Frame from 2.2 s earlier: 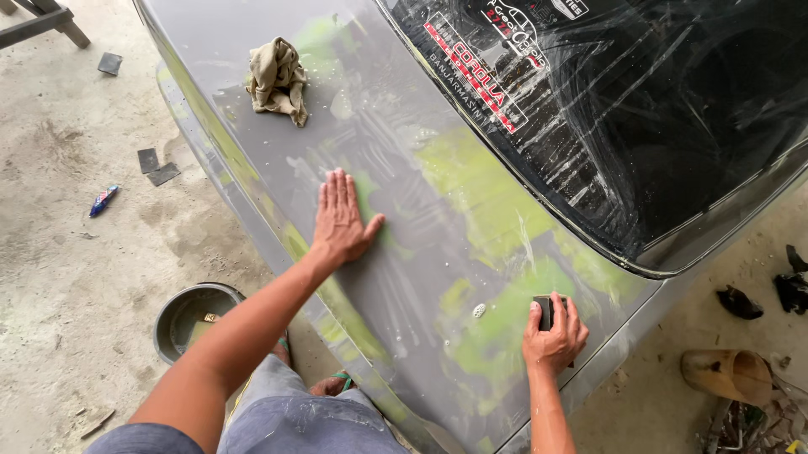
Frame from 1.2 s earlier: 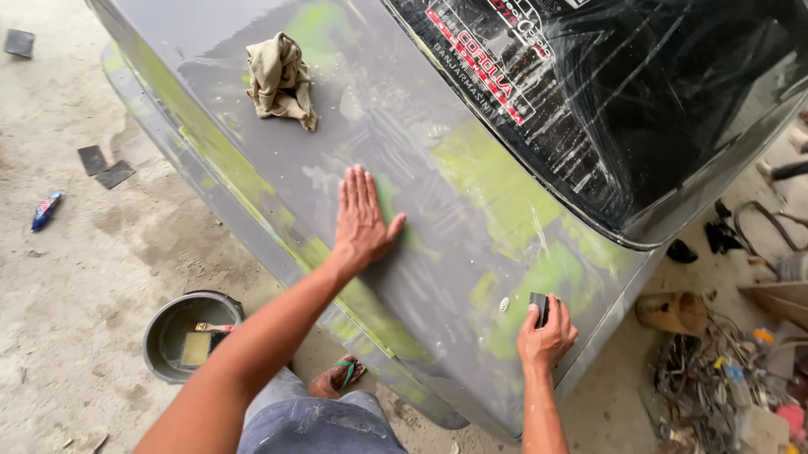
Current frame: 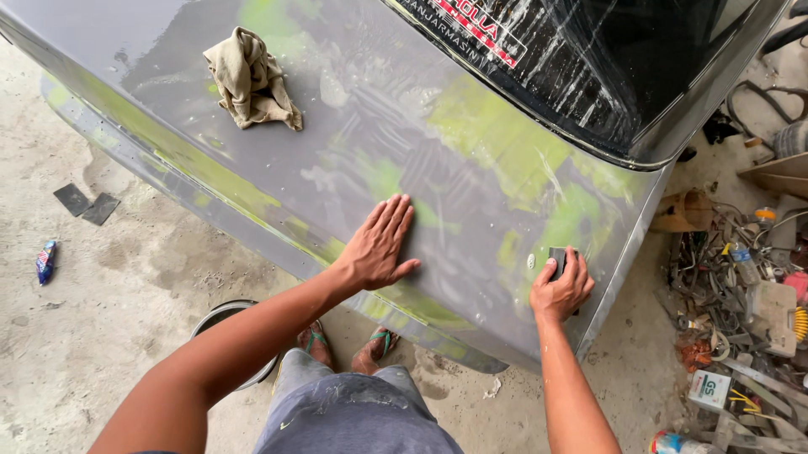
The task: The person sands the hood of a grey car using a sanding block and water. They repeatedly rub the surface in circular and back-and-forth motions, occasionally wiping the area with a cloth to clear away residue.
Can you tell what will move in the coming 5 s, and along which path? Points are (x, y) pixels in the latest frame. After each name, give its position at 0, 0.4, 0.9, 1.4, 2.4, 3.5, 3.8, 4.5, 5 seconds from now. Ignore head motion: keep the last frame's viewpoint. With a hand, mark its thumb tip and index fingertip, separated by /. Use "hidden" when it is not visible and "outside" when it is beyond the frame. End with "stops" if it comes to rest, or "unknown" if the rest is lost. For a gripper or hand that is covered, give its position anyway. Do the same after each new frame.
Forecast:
black sanding block wrapped in sandpaper: (559, 266) (559, 264) (560, 266) (476, 216) (360, 165) (482, 275) (377, 186) (380, 151) (455, 192)
left hand: (420, 267)/(411, 211) (404, 286)/(397, 229) (411, 176)/(369, 133) (544, 330)/(525, 283) (312, 168)/(259, 174) (302, 174)/(259, 172) stops
right hand: (553, 264)/(567, 250) (553, 263)/(567, 250) (548, 263)/(564, 248) (468, 237)/(455, 212) (354, 186)/(337, 166) (475, 301)/(461, 276) (368, 211)/(353, 191) (368, 178)/(356, 151) (440, 212)/(435, 190)

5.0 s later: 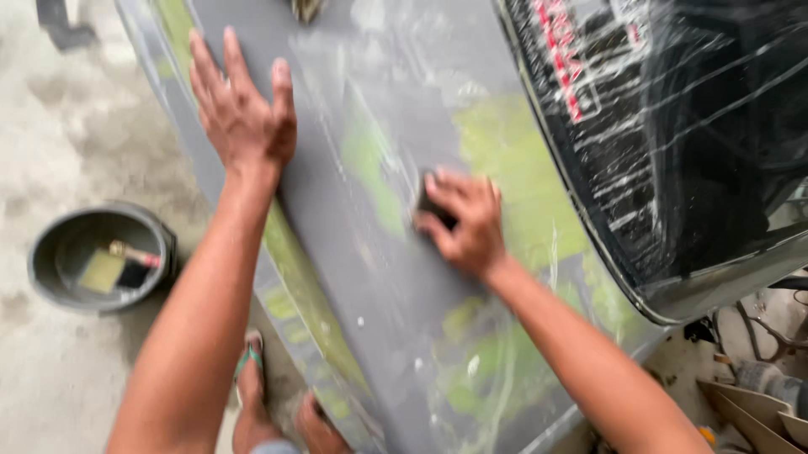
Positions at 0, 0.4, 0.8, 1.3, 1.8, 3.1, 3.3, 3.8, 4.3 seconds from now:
black sanding block wrapped in sandpaper: (448, 204) (396, 171) (370, 157) (419, 289) (377, 185) (400, 230) (374, 145) (419, 285) (390, 252)
left hand: (279, 66)/(226, 30) (277, 68)/(224, 37) (279, 63)/(223, 34) (272, 67)/(226, 38) (264, 66)/(224, 37) (263, 61)/(217, 34) (262, 59)/(218, 33) (264, 60)/(221, 33) (257, 60)/(221, 38)
right hand: (418, 218)/(427, 187) (362, 191)/(368, 157) (338, 181)/(340, 144) (393, 319)/(395, 278) (345, 205)/(342, 167) (373, 262)/(375, 220) (344, 163)/(347, 141) (395, 314)/(396, 275) (363, 286)/(361, 242)

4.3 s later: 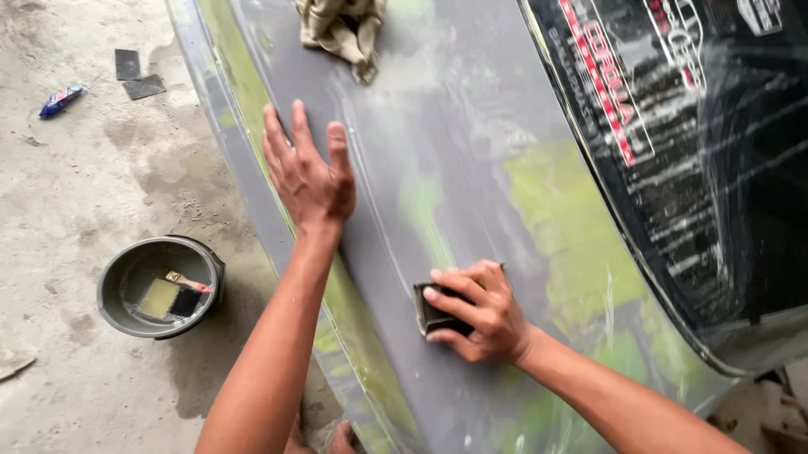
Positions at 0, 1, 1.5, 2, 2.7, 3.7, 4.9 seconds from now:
black sanding block wrapped in sandpaper: (453, 306) (392, 153) (372, 80) (402, 164) (443, 281) hidden (429, 242)
right hand: (427, 340)/(425, 296) (363, 169)/(359, 130) (348, 115)/(354, 89) unknown

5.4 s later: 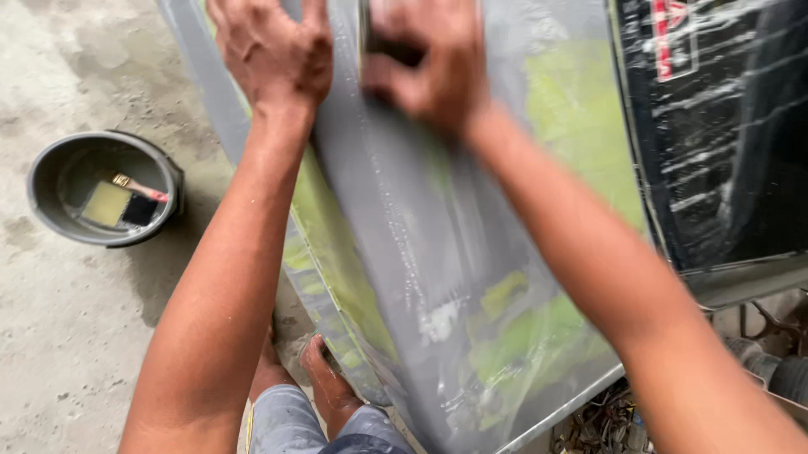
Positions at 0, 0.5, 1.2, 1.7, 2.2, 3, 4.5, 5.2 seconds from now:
black sanding block wrapped in sandpaper: hidden hidden (400, 9) (393, 3) (484, 157) (582, 323) stops
left hand: outside outside outside outside outside (446, 127)/(453, 25) (405, 267)/(440, 179) (412, 295)/(457, 214)

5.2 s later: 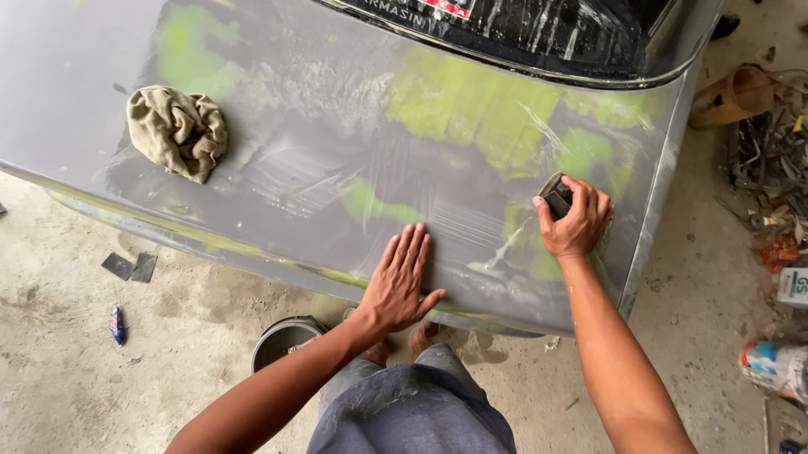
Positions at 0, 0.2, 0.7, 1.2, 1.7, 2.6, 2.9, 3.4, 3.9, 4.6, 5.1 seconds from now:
black sanding block wrapped in sandpaper: (561, 198) (561, 200) (561, 200) (551, 203) (386, 195) (426, 227) (425, 224) (424, 224) (358, 197) (403, 226) (346, 209)
left hand: (448, 292)/(428, 234) (429, 242)/(401, 188) (399, 211)/(370, 157) (386, 265)/(355, 214) (275, 180)/(222, 183) (273, 176)/(215, 185) (275, 176)/(216, 185) (274, 174)/(215, 184) (281, 174)/(235, 188) (270, 181)/(230, 187) (250, 194)/(223, 194)
right hand: (538, 198)/(564, 181) (538, 200)/(564, 182) (537, 201)/(564, 182) (526, 215)/(544, 188) (378, 233)/(361, 207) (439, 247)/(418, 232) (445, 247)/(417, 228) (426, 255)/(414, 235) (356, 240)/(335, 213) (406, 258)/(385, 237) (346, 240)/(325, 219)

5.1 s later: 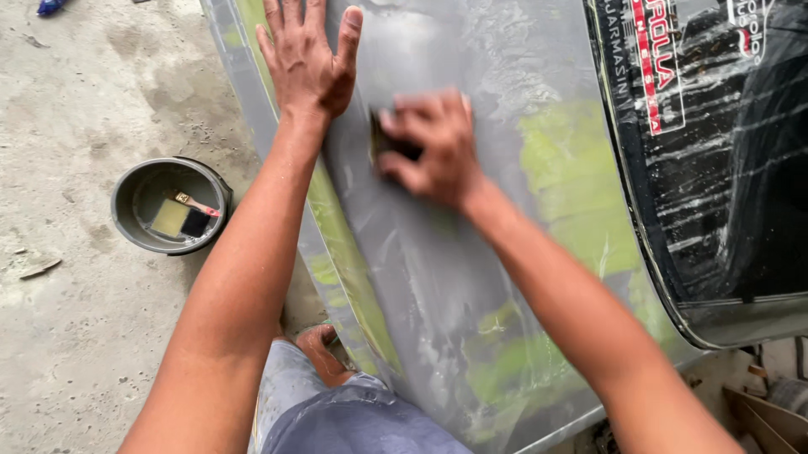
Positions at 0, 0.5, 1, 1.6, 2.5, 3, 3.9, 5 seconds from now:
black sanding block wrapped in sandpaper: (412, 139) (409, 110) (459, 263) (459, 310) (421, 217) (465, 317) (405, 121) (458, 332)
right hand: (377, 163)/(385, 123) (374, 140)/(384, 100) (425, 279)/(437, 245) (423, 319)/(434, 287) (387, 241)/(395, 203) (428, 335)/(439, 296) (370, 146)/(382, 110) (418, 353)/(438, 321)

